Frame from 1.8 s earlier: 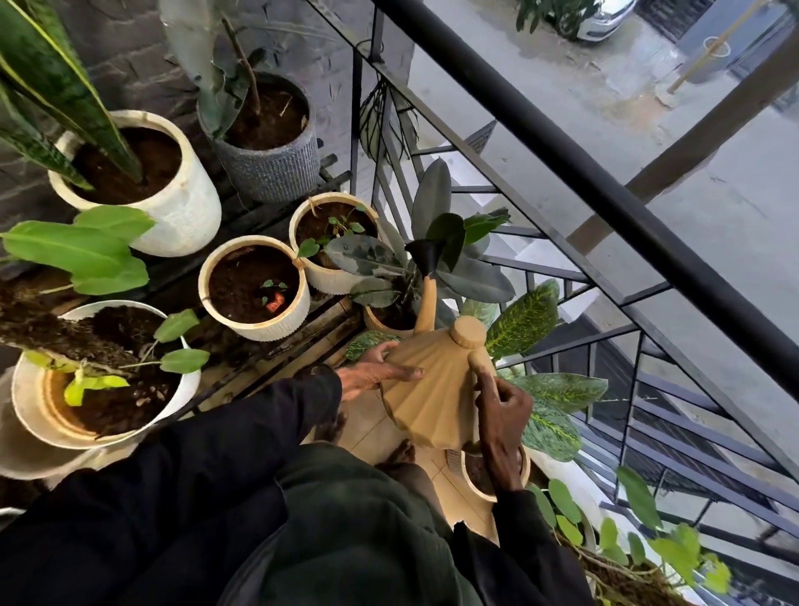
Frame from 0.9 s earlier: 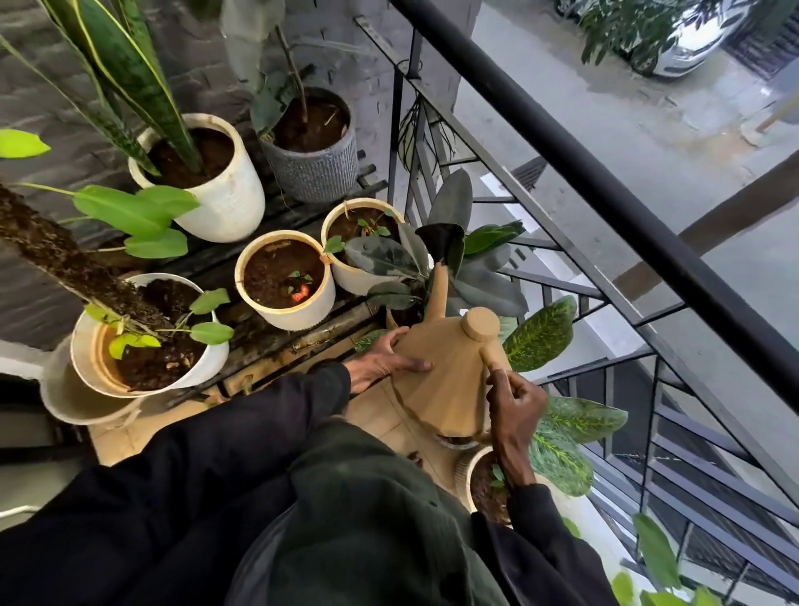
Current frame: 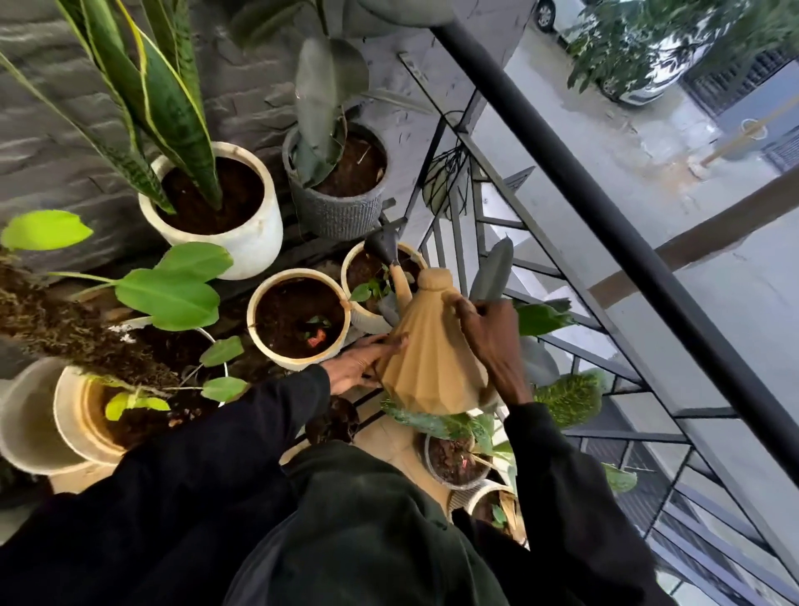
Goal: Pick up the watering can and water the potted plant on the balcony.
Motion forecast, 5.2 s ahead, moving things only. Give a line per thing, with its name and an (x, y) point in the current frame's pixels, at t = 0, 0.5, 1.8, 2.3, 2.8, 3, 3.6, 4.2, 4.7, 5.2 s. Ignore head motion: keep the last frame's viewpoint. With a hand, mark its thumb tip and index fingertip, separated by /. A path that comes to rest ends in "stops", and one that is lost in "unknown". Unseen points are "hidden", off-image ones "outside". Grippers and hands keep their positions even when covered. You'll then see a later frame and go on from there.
tan watering can: (428, 352) (428, 308) (434, 297) (439, 302) (440, 321) (442, 324) (435, 322) (465, 306) (459, 229) (439, 175)
left hand: (411, 340)/(397, 338) (400, 295)/(395, 316) (405, 278)/(394, 300) (408, 293)/(400, 302) (421, 310)/(398, 299) (425, 312)/(396, 295) (417, 316)/(385, 281) (445, 301)/(403, 269) (430, 217)/(414, 232) (401, 175)/(402, 206)
right hand: (454, 293)/(469, 333) (435, 238)/(450, 259) (436, 224)/(452, 243) (451, 235)/(464, 266) (470, 269)/(481, 309) (475, 277)/(489, 324) (493, 299)/(480, 326) (525, 278)/(511, 306) (471, 145)/(489, 185) (415, 85)/(447, 99)

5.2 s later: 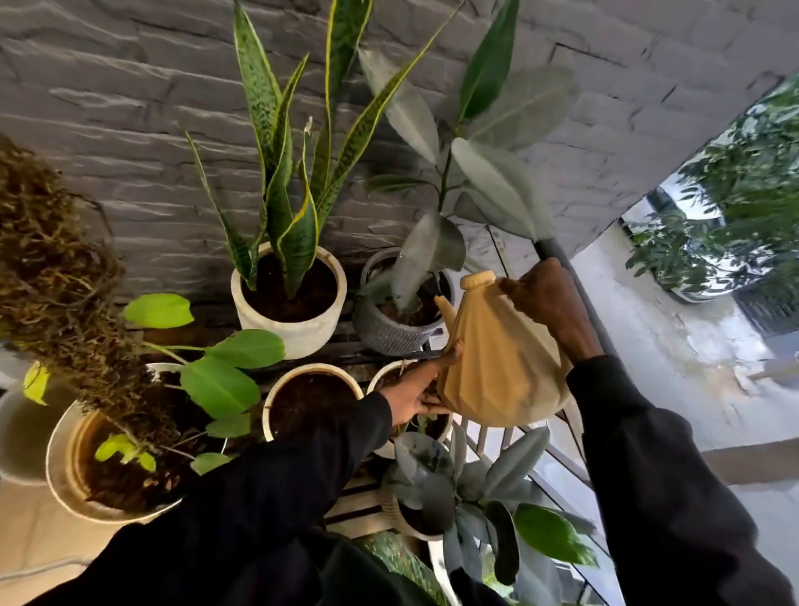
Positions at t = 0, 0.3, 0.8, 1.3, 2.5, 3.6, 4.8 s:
tan watering can: (498, 357) (498, 348) (504, 340) (503, 349) (482, 408) (461, 461) (383, 350)
left hand: (464, 347)/(454, 365) (465, 341)/(452, 358) (469, 334)/(461, 353) (470, 341)/(459, 361) (465, 398)/(427, 360) (439, 460)/(400, 414) (342, 352)/(347, 370)
right hand: (500, 280)/(525, 299) (496, 269)/(518, 284) (497, 261)/(516, 270) (500, 269)/(523, 280) (530, 385)/(520, 405) (501, 425)/(499, 454) (358, 266)/(381, 275)

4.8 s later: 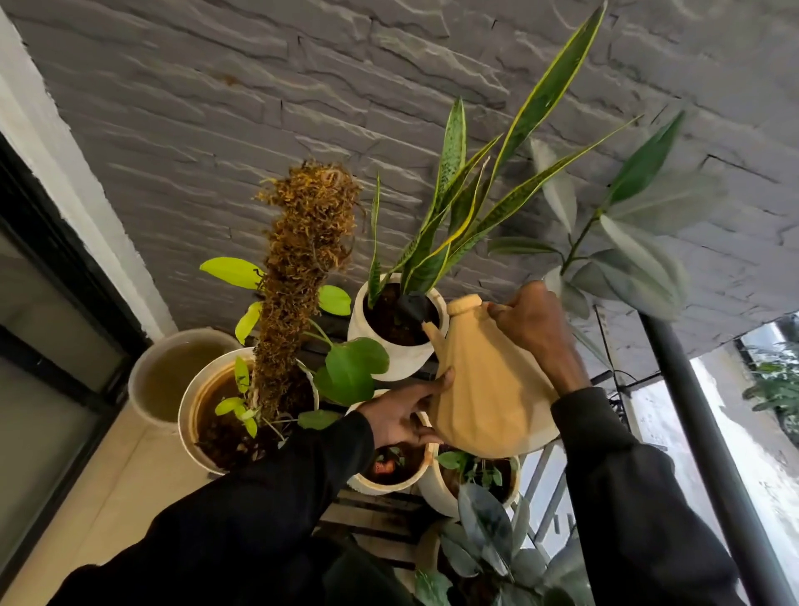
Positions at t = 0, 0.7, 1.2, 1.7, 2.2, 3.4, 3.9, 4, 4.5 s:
tan watering can: (492, 385) (495, 379) (497, 382) (478, 413) (469, 431) (489, 525) (497, 542) (496, 538) (487, 527)
left hand: (460, 374)/(449, 395) (467, 367)/(452, 386) (469, 373)/(454, 389) (460, 405)/(441, 408) (448, 419)/(424, 397) (462, 517)/(438, 471) (467, 532)/(441, 520) (460, 523)/(438, 517) (454, 516)/(434, 512)
right hand: (487, 306)/(505, 318) (493, 294)/(514, 302) (494, 299)/(513, 304) (501, 357)/(504, 372) (510, 392)/(513, 427) (537, 489)/(531, 523) (517, 466)/(524, 494) (514, 459)/(519, 486) (495, 443)/(501, 460)

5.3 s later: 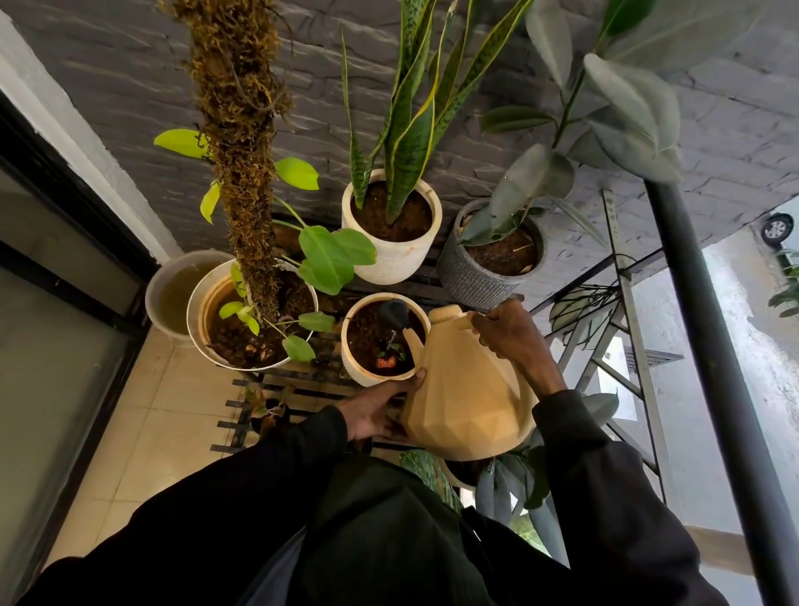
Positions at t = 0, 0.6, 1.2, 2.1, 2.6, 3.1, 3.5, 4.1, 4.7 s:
tan watering can: (464, 389) (464, 399) (465, 428) (443, 442) (381, 445) (279, 446) (243, 411) (239, 396) (245, 398)
left hand: (425, 378)/(418, 387) (431, 385)/(417, 385) (444, 420)/(423, 398) (426, 439)/(389, 381) (358, 435)/(348, 384) (250, 439)/(264, 421) (200, 400)/(231, 402) (185, 397)/(222, 403) (199, 397)/(224, 407)
right hand: (473, 314)/(479, 331) (482, 328)/(482, 354) (498, 386)/(497, 418) (503, 441)/(488, 460) (432, 442)/(422, 460) (296, 397)/(321, 438) (242, 345)/(252, 375) (217, 320)/(238, 337) (215, 322)/(232, 333)

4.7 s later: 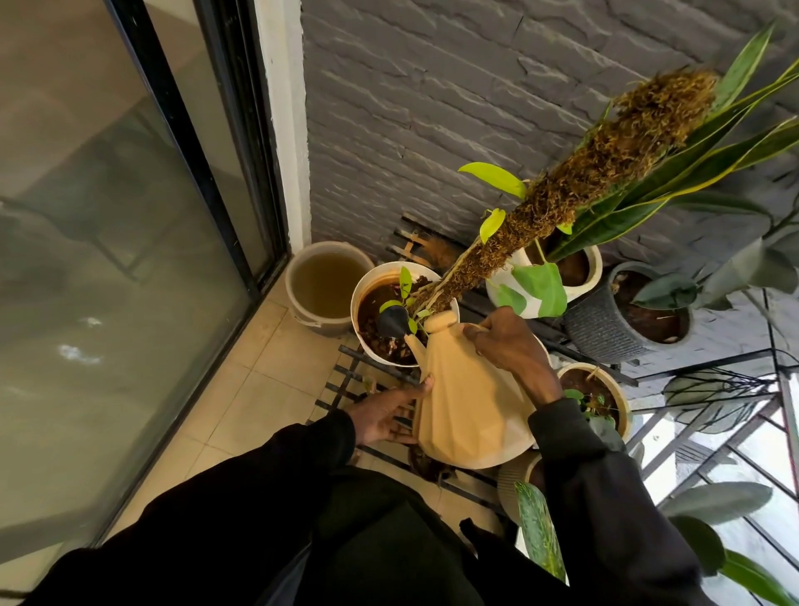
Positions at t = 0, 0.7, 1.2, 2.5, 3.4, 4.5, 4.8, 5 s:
tan watering can: (469, 397) (462, 416) (454, 426) (467, 443) (527, 580) (494, 564) (495, 573) (496, 580)
left hand: (431, 386)/(425, 398) (444, 404)/(424, 398) (445, 421)/(425, 390) (458, 442)/(429, 392) (511, 571)/(480, 532) (474, 546)/(458, 533) (474, 556)/(454, 538) (476, 559)/(455, 540)
right hand: (463, 326)/(474, 339) (482, 372)/(487, 398) (490, 400)/(494, 441) (517, 433)/(508, 465) (559, 556)/(565, 594) (518, 523)/(510, 540) (521, 535)/(513, 551) (527, 545)/(518, 564)

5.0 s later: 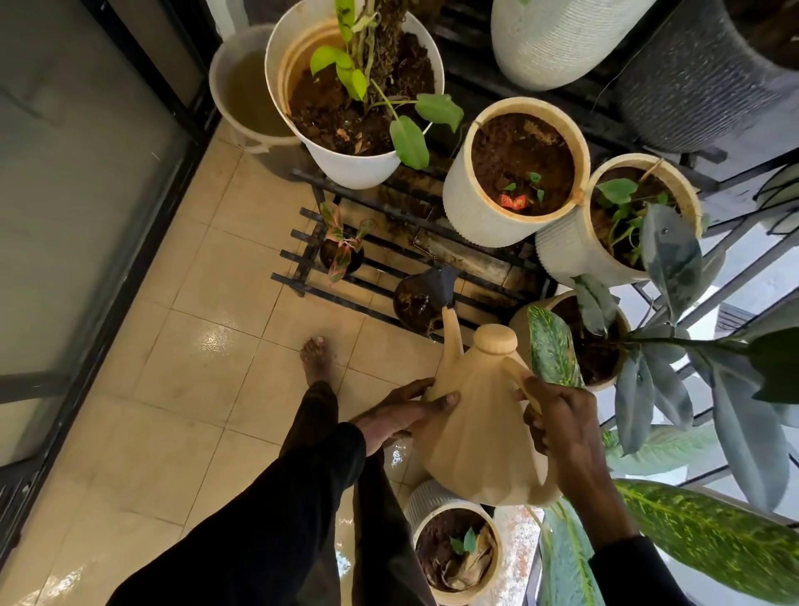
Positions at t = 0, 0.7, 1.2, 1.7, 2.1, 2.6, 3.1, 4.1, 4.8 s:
tan watering can: (482, 422) (484, 444) (509, 454) (452, 403) (383, 336) (351, 309) (340, 299) (343, 310) (355, 346)
left hand: (454, 398)/(434, 382) (472, 406)/(441, 381) (494, 429)/(459, 378) (437, 384)/(410, 341) (366, 335)/(347, 311) (325, 310)/(316, 301) (311, 296)/(309, 297) (313, 302)/(312, 298) (316, 325)/(318, 316)
right hand: (529, 378)/(515, 402) (538, 431)/(543, 479) (562, 449)/(551, 497) (508, 400)/(496, 443) (412, 297)/(407, 325) (358, 245)/(361, 275) (342, 234)/(348, 265) (353, 241)/(360, 276) (383, 290)/(375, 338)

